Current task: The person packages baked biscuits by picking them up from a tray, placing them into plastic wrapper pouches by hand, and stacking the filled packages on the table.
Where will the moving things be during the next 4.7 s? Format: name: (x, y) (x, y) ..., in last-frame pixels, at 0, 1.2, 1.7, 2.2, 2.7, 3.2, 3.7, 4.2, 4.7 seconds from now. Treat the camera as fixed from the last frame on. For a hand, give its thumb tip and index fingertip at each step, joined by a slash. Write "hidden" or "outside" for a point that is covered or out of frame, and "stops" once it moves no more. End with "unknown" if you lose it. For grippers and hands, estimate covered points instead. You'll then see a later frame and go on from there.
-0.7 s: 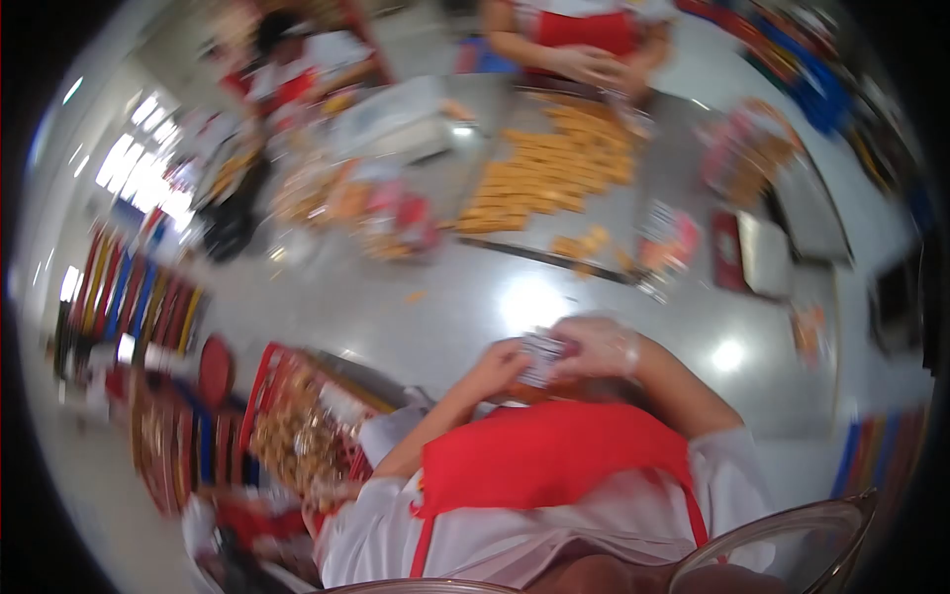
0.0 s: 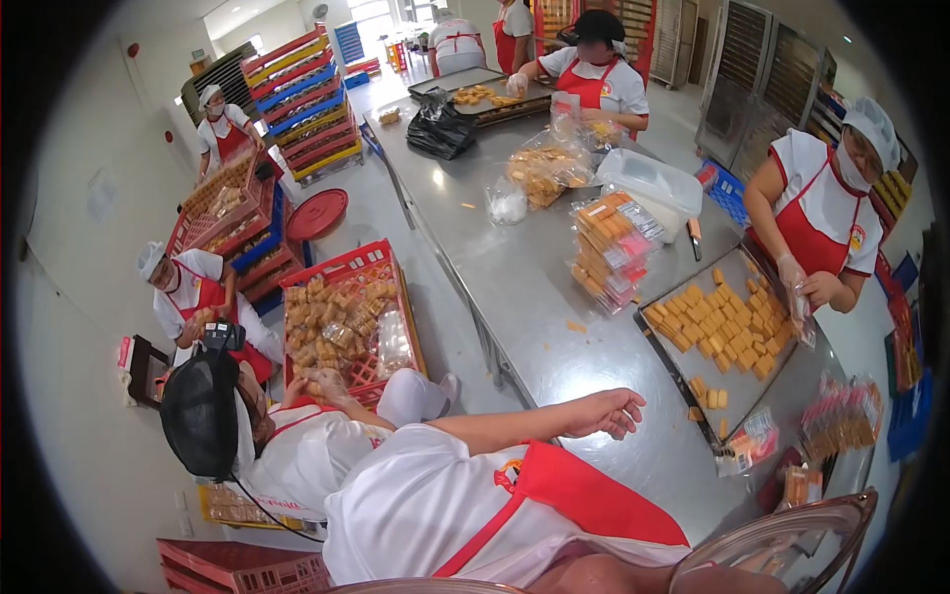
clear plastic pouch of biscuits with pink label: (802, 486) (795, 502) (798, 501) (803, 473) (653, 205) (613, 205) (622, 212) (618, 214) (616, 221)
left hand: (628, 396)/(642, 405) (629, 401)/(638, 404) (627, 397)/(635, 405) (618, 395)/(629, 397) (539, 250)/(548, 245) (587, 203)/(578, 184) (594, 206)/(585, 187) (589, 203)/(568, 186) (574, 207)/(556, 193)
right hand: (803, 512)/(799, 511) (790, 540)/(772, 542) (792, 534)/(773, 537) (808, 486)/(806, 484) (687, 225)/(682, 222) (694, 183)/(672, 190) (651, 193)/(631, 198) (650, 196)/(622, 207) (743, 293)/(738, 287)

